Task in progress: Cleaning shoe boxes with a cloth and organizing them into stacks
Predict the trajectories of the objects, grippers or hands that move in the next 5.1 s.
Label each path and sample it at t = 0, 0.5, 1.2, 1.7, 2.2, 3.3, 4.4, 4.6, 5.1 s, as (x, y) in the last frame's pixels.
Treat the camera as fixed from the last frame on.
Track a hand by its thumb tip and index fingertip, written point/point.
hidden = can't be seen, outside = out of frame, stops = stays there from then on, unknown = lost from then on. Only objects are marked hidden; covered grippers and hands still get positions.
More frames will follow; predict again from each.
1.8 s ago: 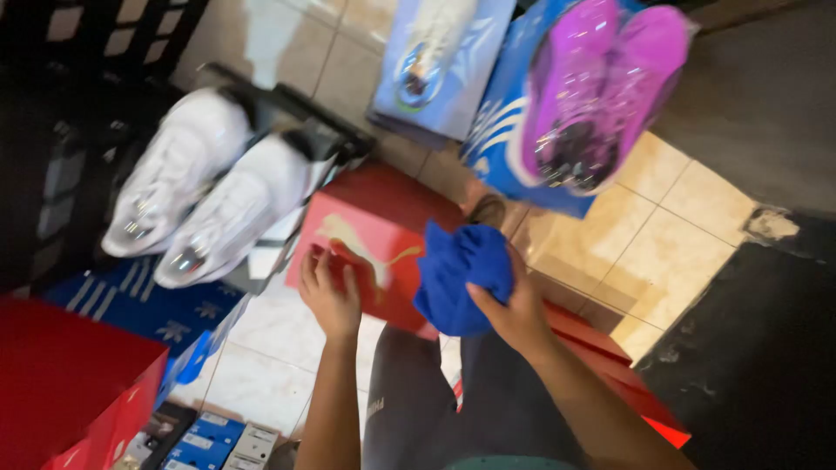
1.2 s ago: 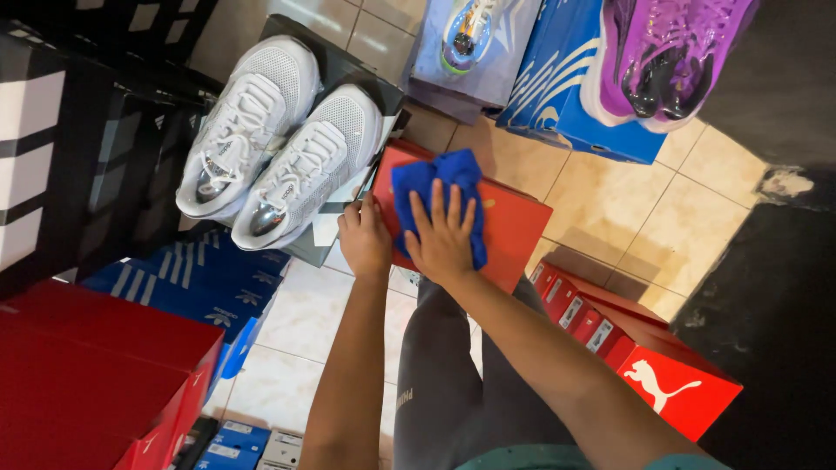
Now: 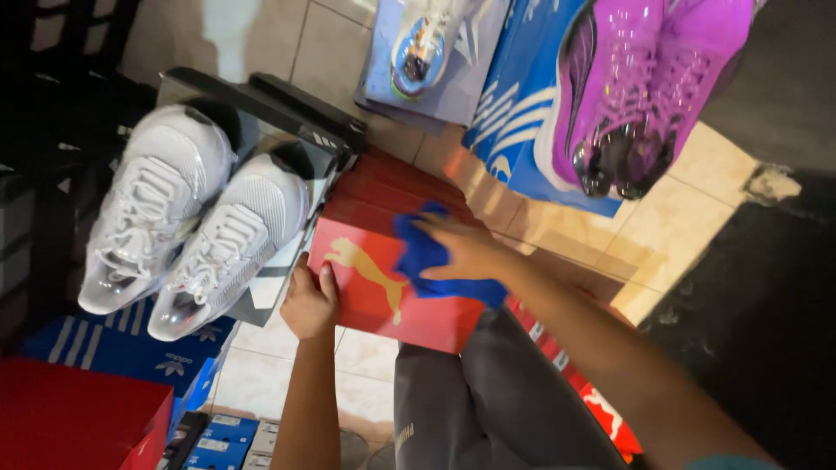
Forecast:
blue cloth: (441, 256) (476, 264) (389, 232) (423, 259) (442, 279) (470, 303) (458, 323) (450, 324) (464, 323)
red Puma shoe box with gold logo: (398, 281) (395, 274) (405, 287) (391, 305) (389, 304) (413, 289) (420, 283) (425, 281) (418, 272)
left hand: (329, 267)/(305, 252) (322, 266)/(300, 253) (327, 259)/(310, 251) (312, 261)/(318, 237) (312, 268)/(319, 248) (347, 262)/(326, 237) (371, 274)/(347, 249) (376, 277)/(354, 255) (363, 265)/(342, 242)
right hand: (422, 276)/(412, 221) (466, 277)/(453, 232) (350, 248)/(346, 211) (356, 266)/(396, 238) (382, 276)/(422, 245) (463, 285)/(509, 272) (492, 323)/(479, 305) (469, 294)/(473, 304) (496, 307)/(485, 308)

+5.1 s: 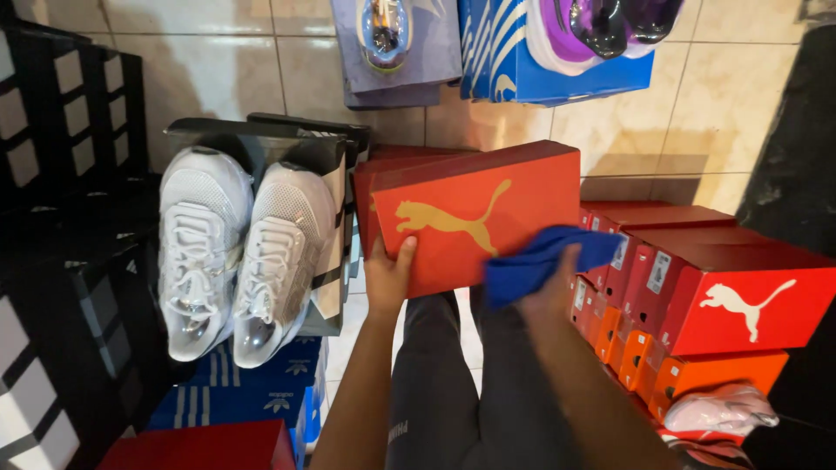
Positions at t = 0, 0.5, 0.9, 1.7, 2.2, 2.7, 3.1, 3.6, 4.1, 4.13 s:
blue cloth: (546, 262) (436, 336) (477, 312) (390, 252) (393, 255) (402, 368) (430, 196) (410, 133) (407, 127) (416, 127)
red Puma shoe box with gold logo: (475, 222) (485, 225) (491, 225) (495, 227) (492, 237) (501, 267) (490, 219) (496, 188) (499, 184) (502, 184)
left hand: (417, 238)/(389, 227) (423, 248)/(391, 233) (476, 378)/(455, 329) (399, 261)/(400, 247) (396, 263)/(393, 252) (384, 357)/(396, 368) (508, 199)/(468, 181) (462, 139)/(430, 117) (457, 138)/(429, 113) (477, 136)/(457, 119)
right hand: (575, 228)/(563, 240) (442, 325)/(441, 311) (524, 313)/(492, 302) (523, 246)/(598, 182) (524, 255)/(596, 191) (621, 273)/(623, 231) (596, 187)/(616, 165) (624, 159)/(606, 118) (639, 155)/(611, 117) (640, 155)/(612, 116)

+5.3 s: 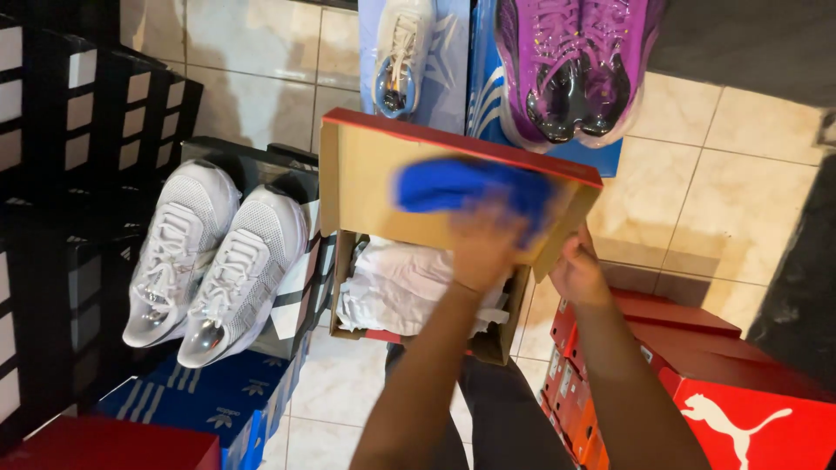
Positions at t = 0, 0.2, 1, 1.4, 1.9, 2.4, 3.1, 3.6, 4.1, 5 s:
blue cloth: (473, 193) (437, 198) (356, 337) (397, 368) (596, 304) (553, 286) (564, 281) (567, 302) (489, 291) (443, 243)
red Puma shoe box with gold logo: (444, 238) (456, 243) (431, 301) (508, 300) (654, 267) (600, 254) (608, 254) (631, 272) stops
red Puma shoe box with gold logo: hidden hidden hidden (392, 272) (392, 272) (392, 272) (392, 272) (392, 272) (440, 269) (482, 284)
left hand: (520, 236)/(528, 215) (456, 220)/(470, 206) (357, 305)/(341, 289) (399, 329)/(388, 318) (612, 272)/(574, 268) (556, 256)/(540, 261) (567, 258)/(547, 257) (544, 307)/(545, 301) (425, 291)/(398, 270) (398, 282)/(392, 272)
right hand: (577, 239)/(566, 206) (592, 256)/(579, 217) (497, 331)/(530, 295) (598, 318)/(590, 291) (707, 262)/(705, 257) (645, 251)/(649, 248) (634, 260)/(648, 256) (603, 303)/(584, 282) (475, 329)/(483, 291) (441, 263)/(444, 223)

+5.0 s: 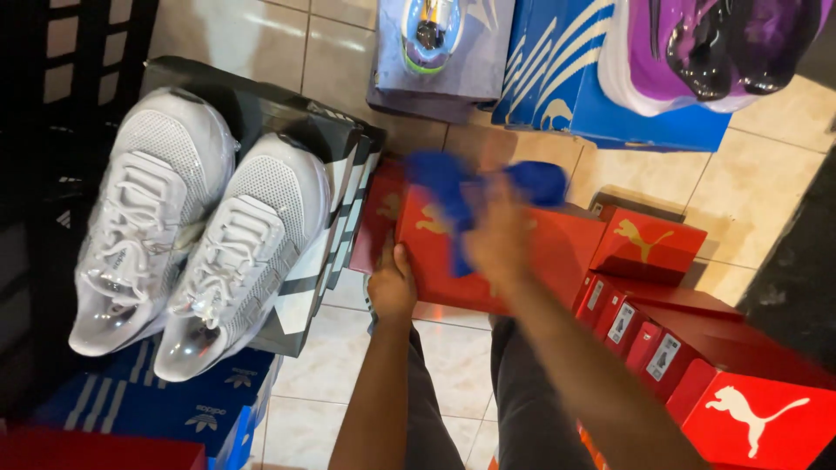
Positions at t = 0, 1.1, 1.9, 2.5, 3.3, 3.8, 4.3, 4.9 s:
blue cloth: (473, 198) (429, 193) (498, 261) (545, 250) (573, 223) (496, 318) (397, 363) (373, 311)
red Puma shoe box with gold logo: (496, 255) (478, 258) (488, 247) (469, 250) (452, 248) (459, 244) (473, 251) (480, 246)
left hand: (401, 249)/(391, 237) (385, 251)/(379, 248) (393, 250)/(387, 238) (391, 247)/(382, 235) (408, 252)/(383, 236) (406, 249)/(381, 242) (398, 258)/(374, 243) (366, 315)/(355, 299)
right hand: (468, 225)/(476, 172) (424, 206)/(434, 177) (493, 295)/(509, 245) (526, 276)/(557, 233) (564, 228)/(581, 205) (508, 315)/(508, 306) (424, 364)/(421, 351) (492, 287)/(504, 263)

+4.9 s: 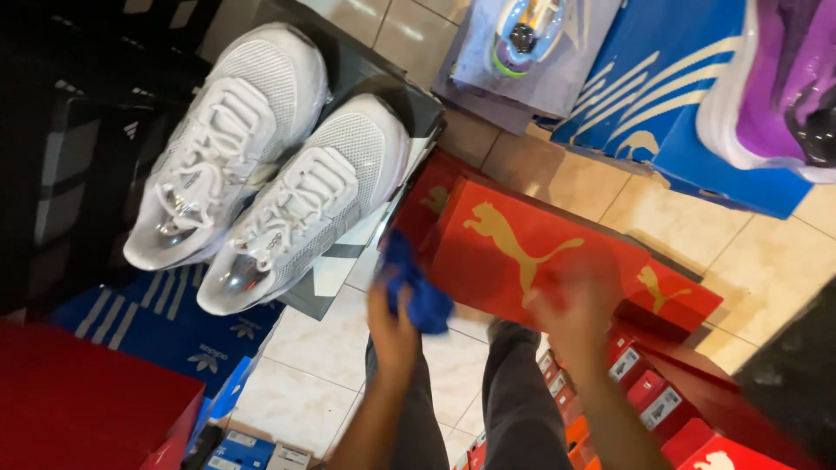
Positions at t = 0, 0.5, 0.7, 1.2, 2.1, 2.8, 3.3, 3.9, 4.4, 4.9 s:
blue cloth: (415, 287) (452, 227) (438, 262) (558, 236) (395, 303) (529, 213) (499, 214) (523, 305) (743, 324) (502, 240)
red Puma shoe box with gold logo: (522, 256) (525, 262) (523, 267) (472, 262) (493, 293) (525, 243) (529, 229) (508, 226) (516, 203) (525, 220)
white tissue paper: hidden hidden hidden hidden hidden (605, 264) (560, 268) (527, 252) (526, 278) (525, 305)
left hand: (409, 289)/(401, 272) (443, 198)/(444, 198) (424, 238)/(425, 240) (592, 228)/(578, 225) (388, 276)/(390, 272) (543, 223)/(528, 194) (532, 219)/(552, 206) (569, 322)/(568, 313) (739, 363)/(758, 316) (512, 236)/(519, 223)
right hand: (533, 295)/(549, 276) (540, 288)/(618, 246) (539, 295)/(611, 247) (527, 285)/(567, 264) (516, 316)/(589, 275) (629, 291)/(636, 271) (622, 273)/(621, 252) (628, 269)/(625, 248) (638, 263)/(625, 248) (641, 267)/(639, 242)

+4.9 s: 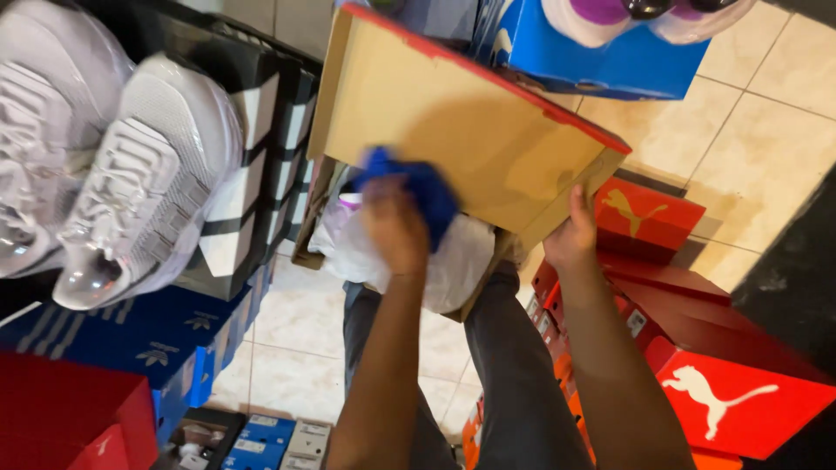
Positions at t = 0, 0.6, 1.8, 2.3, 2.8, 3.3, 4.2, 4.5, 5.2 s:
blue cloth: (405, 198) (386, 116) (433, 128) (392, 123) (398, 117) (372, 136) (325, 278) (439, 313) (606, 233)
red Puma shoe box with gold logo: (444, 170) (438, 182) (428, 185) (442, 190) (442, 195) (439, 201) (413, 246) (538, 251) (665, 213)
white tissue paper: (451, 261) (434, 268) (434, 268) (434, 268) (434, 268) (434, 268) hidden hidden hidden
left hand: (417, 191)/(417, 176) (438, 123)/(403, 85) (476, 129)/(470, 88) (441, 132)/(415, 94) (448, 128)/(427, 84) (404, 158)/(406, 128) (341, 242)/(326, 227) (448, 270)/(431, 261) (619, 197)/(595, 200)
right hand: (578, 192)/(575, 165) (540, 225)/(549, 191) (540, 246)/(539, 208) (553, 253)/(547, 212) (549, 245)/(550, 200) (552, 259)/(553, 217) (492, 257)/(514, 231) (628, 255)/(643, 221) (726, 195)/(714, 202)

